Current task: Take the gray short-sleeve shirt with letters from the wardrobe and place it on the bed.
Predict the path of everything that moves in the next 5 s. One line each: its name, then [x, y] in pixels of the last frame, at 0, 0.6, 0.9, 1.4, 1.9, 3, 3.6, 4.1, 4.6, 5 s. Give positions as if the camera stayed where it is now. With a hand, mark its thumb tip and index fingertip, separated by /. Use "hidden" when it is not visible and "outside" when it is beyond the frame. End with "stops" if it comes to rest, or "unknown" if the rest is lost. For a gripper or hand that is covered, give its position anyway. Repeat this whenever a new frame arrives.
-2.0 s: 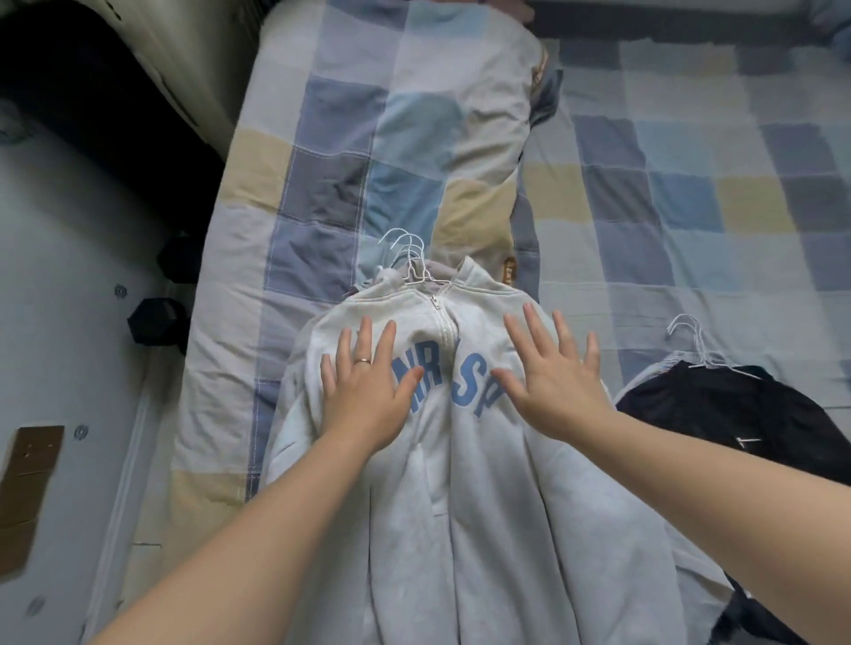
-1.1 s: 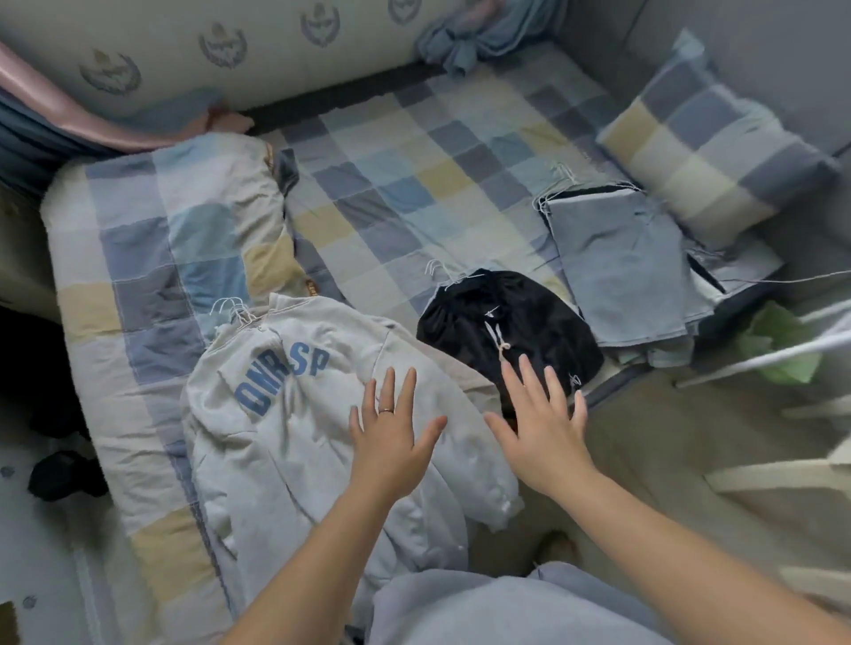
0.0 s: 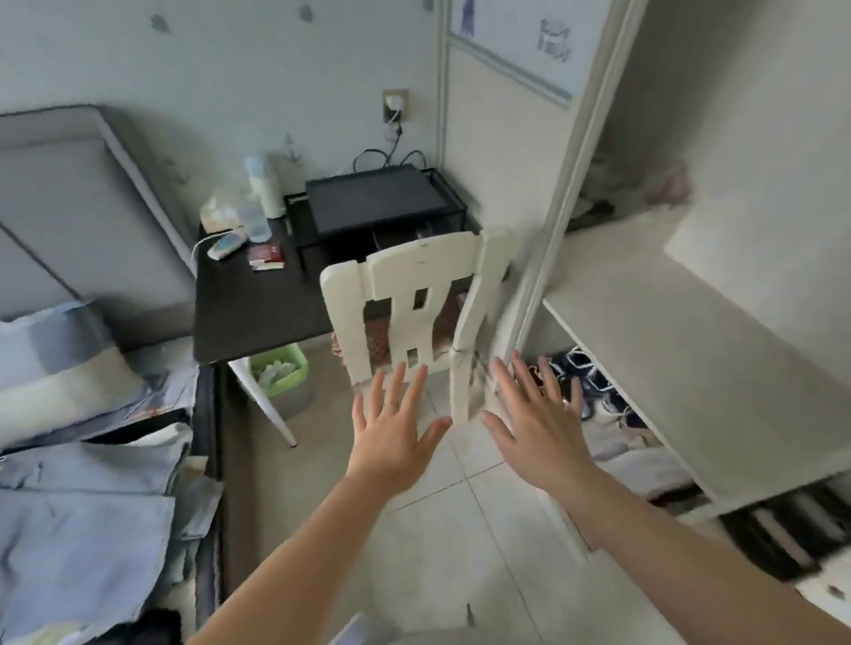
left hand: [447, 412]/[421, 361] [661, 161]/[659, 115] [817, 2]/outside outside unknown
right hand: [484, 405]/[498, 355] [696, 164]/[741, 106] outside unknown

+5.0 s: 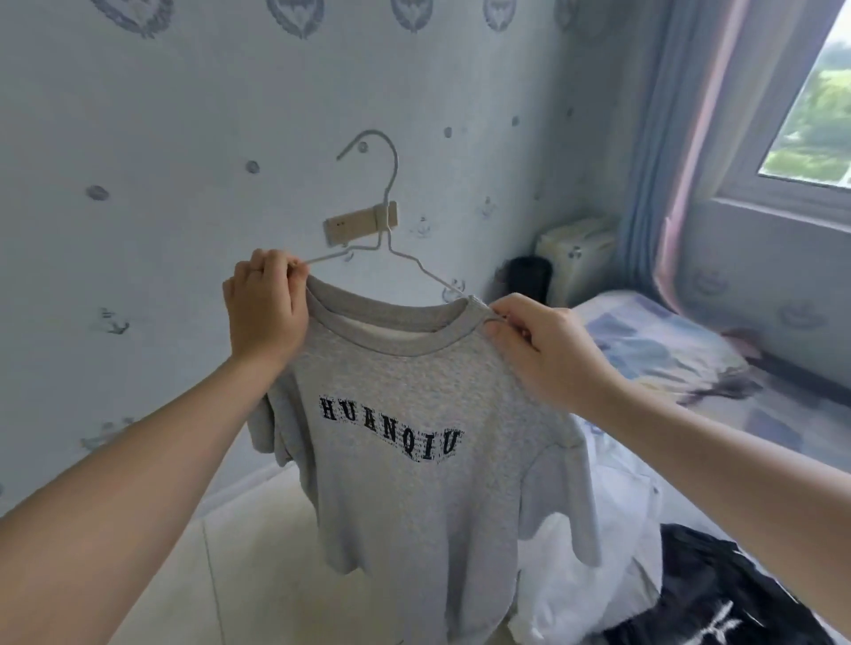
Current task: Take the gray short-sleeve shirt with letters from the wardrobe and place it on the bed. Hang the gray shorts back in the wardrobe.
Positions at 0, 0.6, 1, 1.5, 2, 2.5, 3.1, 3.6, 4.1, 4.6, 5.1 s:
gray lettered shirt on hanger: [412, 472] [510, 461] [521, 472] [512, 510] [516, 546] [515, 456] stops
left hand: [295, 268]/[292, 275] [493, 280]/[488, 286] [555, 295]/[549, 298] [563, 333]/[558, 336] [558, 361]/[556, 363] [569, 383]/[568, 370] [583, 403]/[596, 388] [719, 602]/[742, 569] outside outside outside
right hand: [491, 322]/[486, 322] [615, 351]/[614, 361] [672, 366]/[669, 372] [665, 391]/[662, 393] [630, 404]/[634, 407] [603, 403]/[619, 403] [612, 423]/[646, 427] outside outside outside outside

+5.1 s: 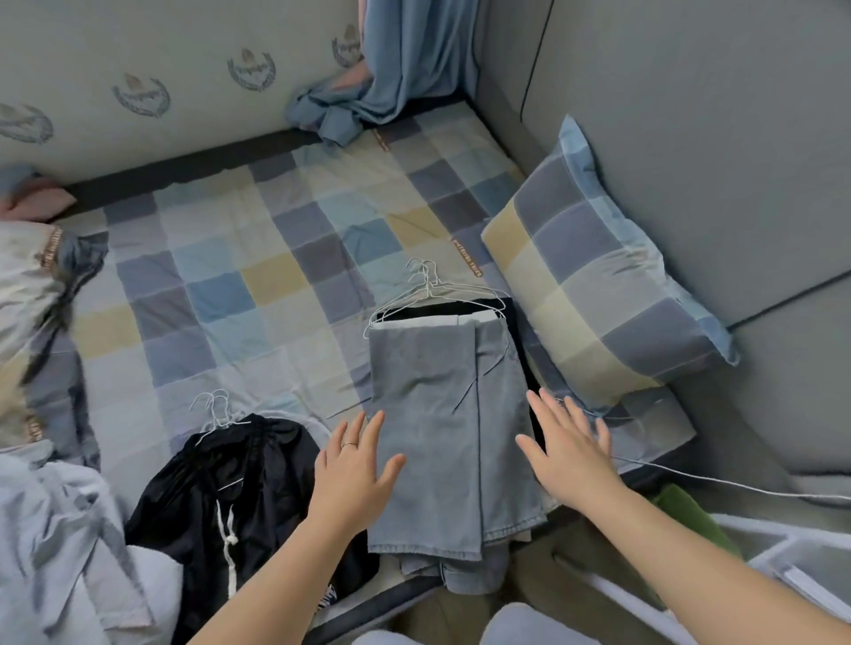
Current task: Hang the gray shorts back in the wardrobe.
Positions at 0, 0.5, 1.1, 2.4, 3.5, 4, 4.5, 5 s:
gray shorts on hanger: [445, 432] [445, 432] [455, 407] [457, 608] hidden hidden hidden hidden
left hand: [399, 447]/[376, 406] [396, 361]/[375, 352] [384, 322]/[365, 326] [403, 483]/[396, 448] unknown
right hand: [521, 429]/[532, 387] [489, 347]/[495, 322] [494, 308]/[498, 319] outside unknown

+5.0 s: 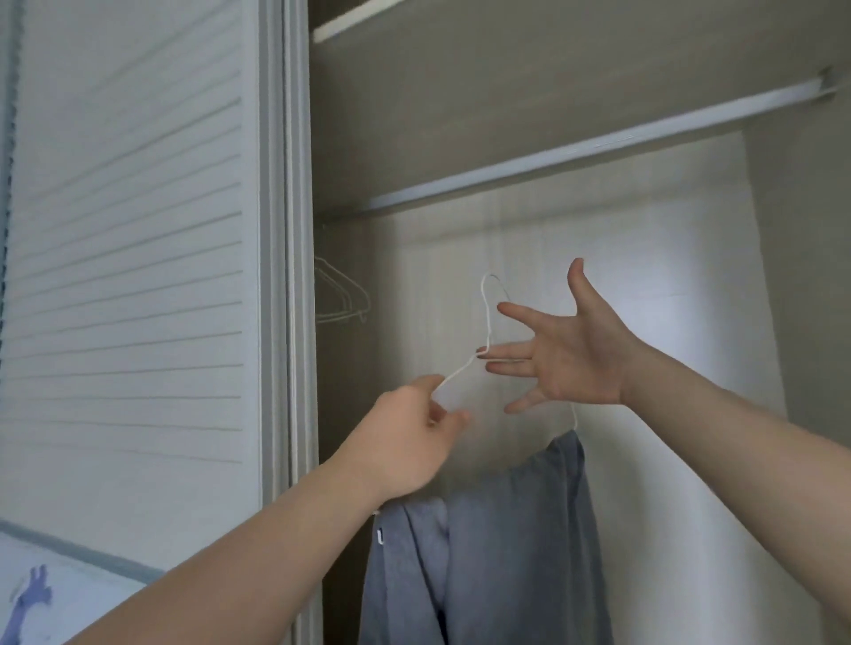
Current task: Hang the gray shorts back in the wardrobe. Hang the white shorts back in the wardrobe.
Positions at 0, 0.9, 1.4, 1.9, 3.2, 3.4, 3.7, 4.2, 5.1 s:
gray shorts on hanger: [492, 559] [442, 352] [416, 365] [402, 369] hidden hidden hidden hidden hidden
left hand: [468, 406]/[467, 390] [435, 235]/[423, 215] [423, 266]/[413, 240] [397, 290]/[386, 236] unknown
right hand: [577, 257]/[498, 304] [501, 149]/[440, 181] [440, 215]/[436, 210] [398, 237]/[393, 219] unknown

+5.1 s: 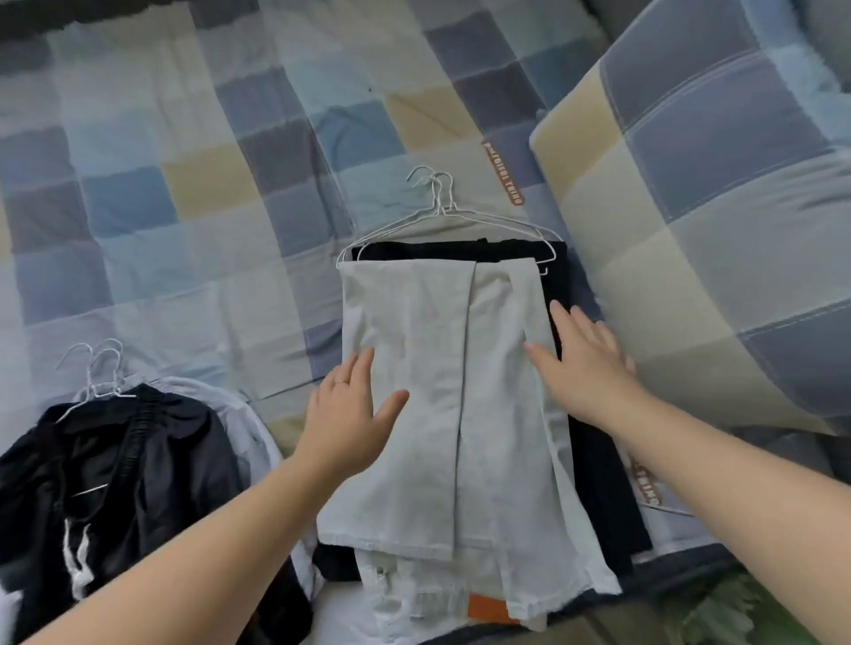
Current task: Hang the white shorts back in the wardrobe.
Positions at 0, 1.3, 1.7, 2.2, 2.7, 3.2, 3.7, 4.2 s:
white shorts on hanger: [452, 419] [450, 426] outside hidden hidden hidden hidden hidden
left hand: [402, 385]/[365, 342] [298, 236]/[289, 237] [52, 338]/[107, 343] unknown
right hand: [529, 338]/[553, 297] [658, 252]/[639, 260] outside unknown

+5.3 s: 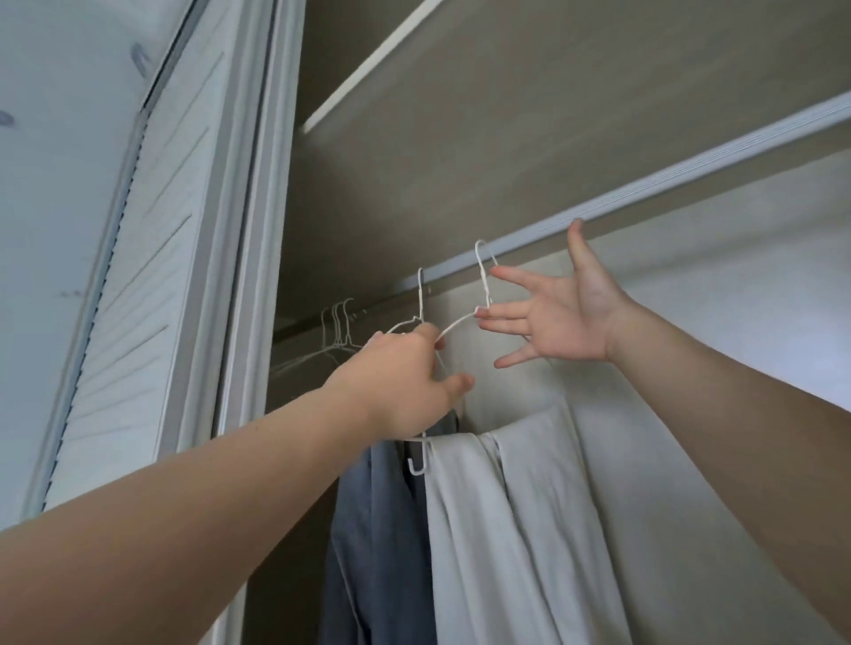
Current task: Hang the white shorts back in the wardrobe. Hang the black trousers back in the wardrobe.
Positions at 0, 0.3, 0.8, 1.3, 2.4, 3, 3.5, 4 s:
white shorts on hanger: [519, 532] [485, 463] [452, 465] [434, 468] outside hidden hidden hidden
left hand: [470, 373]/[443, 344] [449, 327]/[424, 315] [423, 361]/[408, 333] [393, 381]/[378, 341] outside unknown
right hand: [574, 216]/[489, 272] [538, 212]/[466, 258] [473, 283]/[467, 299] [423, 301]/[415, 311] outside unknown

